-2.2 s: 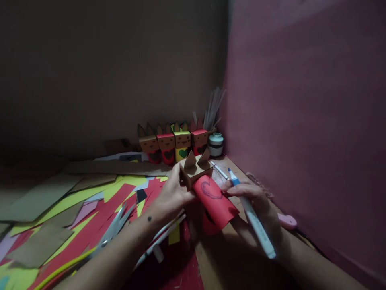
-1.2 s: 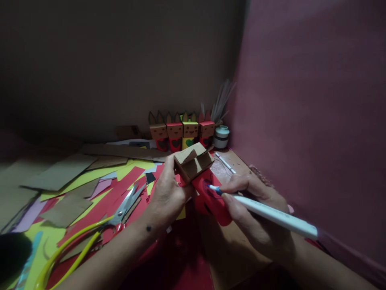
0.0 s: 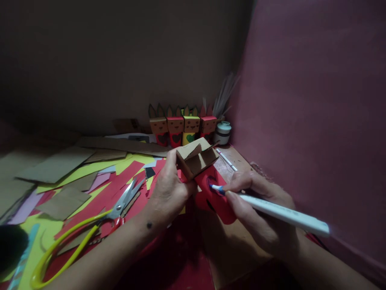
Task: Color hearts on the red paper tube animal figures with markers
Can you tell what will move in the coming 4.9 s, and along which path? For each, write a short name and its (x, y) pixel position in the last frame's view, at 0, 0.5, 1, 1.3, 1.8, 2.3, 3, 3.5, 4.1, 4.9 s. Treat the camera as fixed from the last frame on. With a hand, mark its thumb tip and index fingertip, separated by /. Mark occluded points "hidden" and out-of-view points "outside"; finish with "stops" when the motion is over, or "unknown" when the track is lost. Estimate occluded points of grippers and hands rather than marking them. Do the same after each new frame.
white marker with blue tip: (271, 209) (274, 209) (278, 209) (274, 208) (277, 210) (282, 210) (289, 213) (287, 217) (283, 218) (280, 217)
right hand: (228, 192)/(232, 201) (230, 191)/(235, 200) (231, 191)/(233, 200) (230, 191)/(234, 199) (233, 193)/(234, 200) (236, 193)/(238, 199) (240, 195)/(242, 202) (240, 198)/(238, 204) (235, 197)/(234, 208) (235, 200)/(231, 204)

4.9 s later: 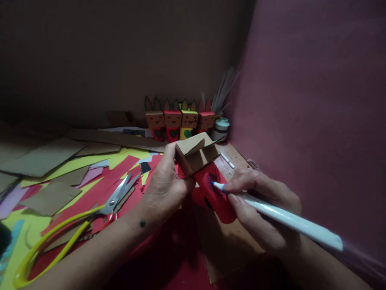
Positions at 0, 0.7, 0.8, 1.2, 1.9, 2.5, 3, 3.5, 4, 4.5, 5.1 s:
white marker with blue tip: (279, 213) (275, 209) (275, 210) (289, 212) (290, 218) (303, 220) (298, 222) (300, 223) (304, 221) (297, 222) (299, 222)
right hand: (232, 196)/(229, 199) (229, 193)/(229, 197) (230, 191)/(230, 195) (238, 193)/(238, 196) (239, 194)/(239, 208) (247, 206)/(248, 212) (240, 196)/(241, 211) (245, 197)/(244, 209) (245, 202)/(245, 209) (240, 198)/(241, 209) (241, 203)/(241, 210)

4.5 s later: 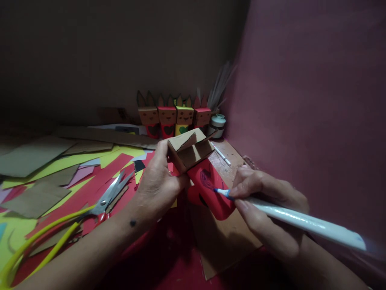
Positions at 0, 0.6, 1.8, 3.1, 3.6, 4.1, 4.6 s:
white marker with blue tip: (291, 217) (292, 217) (295, 209) (293, 210) (282, 212) (275, 211) (283, 212)
right hand: (234, 194)/(235, 206) (235, 199)/(235, 207) (243, 193)/(245, 196) (241, 197)/(239, 200) (232, 195)/(237, 206) (229, 194)/(229, 202) (237, 191)/(238, 200)

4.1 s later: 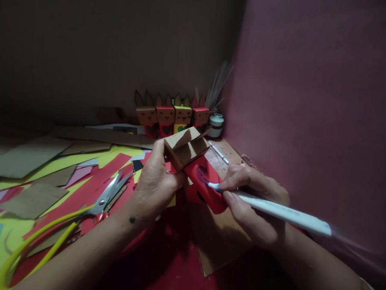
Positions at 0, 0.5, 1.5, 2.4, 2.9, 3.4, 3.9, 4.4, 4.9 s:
white marker with blue tip: (270, 207) (277, 207) (272, 205) (271, 204) (278, 204) (275, 203) (266, 210) (270, 210) (271, 192)
left hand: (192, 170)/(183, 144) (191, 171)/(182, 144) (193, 170)/(183, 144) (199, 167)/(184, 144) (192, 171)/(184, 143) (192, 171)/(183, 143) (196, 172)/(185, 145) (203, 168)/(185, 146) (204, 169)/(185, 145)
right hand: (226, 192)/(226, 200) (233, 189)/(235, 198) (229, 189)/(232, 199) (227, 189)/(230, 194) (231, 188)/(233, 197) (231, 187)/(231, 189) (230, 190)/(228, 193) (227, 199)/(223, 201) (224, 188)/(222, 186)

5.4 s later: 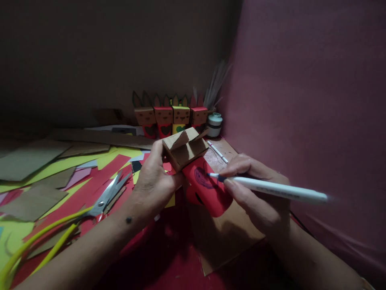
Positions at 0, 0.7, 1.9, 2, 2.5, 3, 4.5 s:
white marker with blue tip: (269, 187) (268, 188) (274, 190) (274, 191) (273, 191) (277, 195) (277, 194)
right hand: (223, 182)/(221, 178) (224, 185)/(220, 180) (227, 186)/(224, 184) (226, 186)/(223, 184) (227, 187)/(223, 183) (229, 189)/(226, 189) (228, 188)/(225, 190)

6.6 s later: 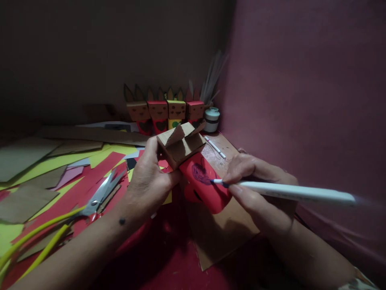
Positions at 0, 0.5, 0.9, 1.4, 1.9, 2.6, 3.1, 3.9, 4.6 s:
white marker with blue tip: (284, 190) (285, 189) (285, 188) (285, 189) (284, 189) (283, 187) (284, 189) (282, 187) (277, 180)

